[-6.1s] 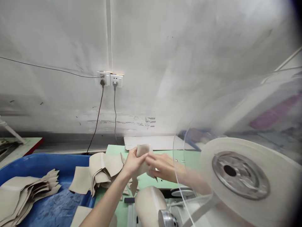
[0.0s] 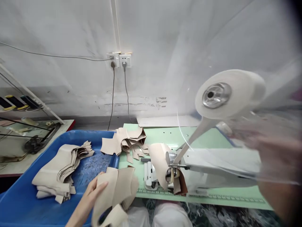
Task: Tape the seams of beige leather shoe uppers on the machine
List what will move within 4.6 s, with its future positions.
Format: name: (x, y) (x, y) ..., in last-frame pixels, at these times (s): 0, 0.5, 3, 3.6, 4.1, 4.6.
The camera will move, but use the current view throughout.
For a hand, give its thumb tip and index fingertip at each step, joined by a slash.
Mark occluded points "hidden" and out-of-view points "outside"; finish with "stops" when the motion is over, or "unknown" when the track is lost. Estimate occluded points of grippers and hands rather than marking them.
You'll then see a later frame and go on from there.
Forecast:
beige leather shoe upper: (159, 159) (159, 159) (155, 120) (128, 132) (126, 135) (126, 135)
beige leather shoe upper: (116, 189) (176, 224) (160, 156) stops
beige leather shoe upper: hidden (119, 176) (119, 176) (119, 176) (119, 185) (126, 196)
left hand: (111, 177)/(111, 173) (162, 193)/(153, 196) (154, 113)/(153, 118) (114, 131)/(114, 133) (109, 174)/(112, 172) (125, 201)/(125, 209)

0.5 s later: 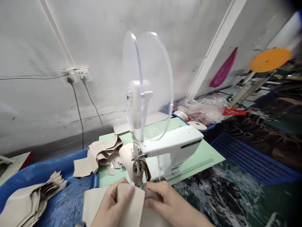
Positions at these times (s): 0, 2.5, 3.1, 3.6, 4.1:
beige leather shoe upper: (128, 156) (119, 125) (103, 144) (101, 148) (101, 148)
beige leather shoe upper: (137, 207) (132, 156) stops
beige leather shoe upper: (93, 203) (93, 203) (93, 203) (99, 205) (94, 208)
left hand: (131, 188)/(127, 196) (118, 119)/(119, 123) (87, 149)/(88, 151) (90, 200)/(94, 196) (105, 218)/(106, 226)
right hand: (144, 200)/(148, 204) (127, 132)/(125, 129) (117, 131)/(119, 124) (150, 117)/(149, 110) outside/(114, 208)

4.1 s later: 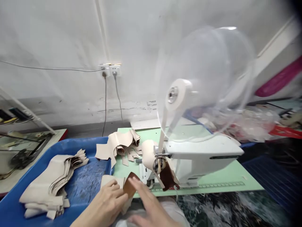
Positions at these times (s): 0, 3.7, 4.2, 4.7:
beige leather shoe upper: (120, 188) (151, 154) stops
beige leather shoe upper: hidden (117, 194) (118, 194) (119, 178)
left hand: (122, 200)/(122, 207) (108, 182)/(112, 175) (106, 184)/(107, 180) (106, 174)/(108, 174)
right hand: (136, 222)/(131, 194) (158, 117)/(156, 111) (147, 217)/(144, 205) unknown

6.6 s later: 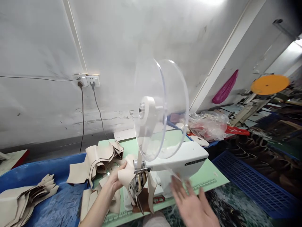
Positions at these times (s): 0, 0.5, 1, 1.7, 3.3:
beige leather shoe upper: hidden (126, 144) (124, 136) (97, 151) (96, 155)
beige leather shoe upper: (97, 201) (97, 201) (97, 201) (97, 201) (131, 221)

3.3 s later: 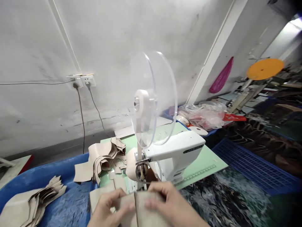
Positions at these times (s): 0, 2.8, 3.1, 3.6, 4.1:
beige leather shoe upper: (133, 163) (107, 138) (96, 145) (102, 151) (102, 151)
beige leather shoe upper: (138, 209) (133, 162) stops
beige leather shoe upper: (103, 192) (103, 192) (103, 192) (105, 194) (142, 209)
left hand: (133, 204)/(126, 209) (94, 133)/(98, 133) (81, 142)/(81, 144) (101, 198)/(100, 200) (144, 209)/(132, 210)
right hand: (143, 203)/(147, 199) (129, 140)/(129, 141) (113, 132)/(114, 132) unknown

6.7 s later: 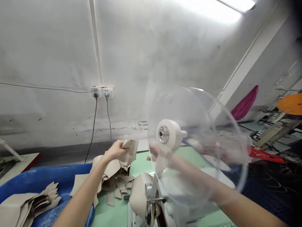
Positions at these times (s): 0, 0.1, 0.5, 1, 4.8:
beige leather shoe upper: (129, 152) (119, 159) outside outside outside
left hand: (132, 150)/(131, 150) (118, 158)/(124, 150) outside/(90, 220) outside outside

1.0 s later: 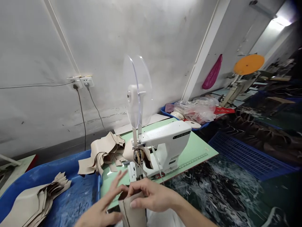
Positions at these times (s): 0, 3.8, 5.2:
beige leather shoe upper: (132, 210) (134, 186) (140, 164)
left hand: (120, 216)/(126, 188) (126, 178)/(126, 181) unknown
right hand: (131, 208)/(131, 203) (134, 177)/(141, 186) (157, 157)/(156, 153)

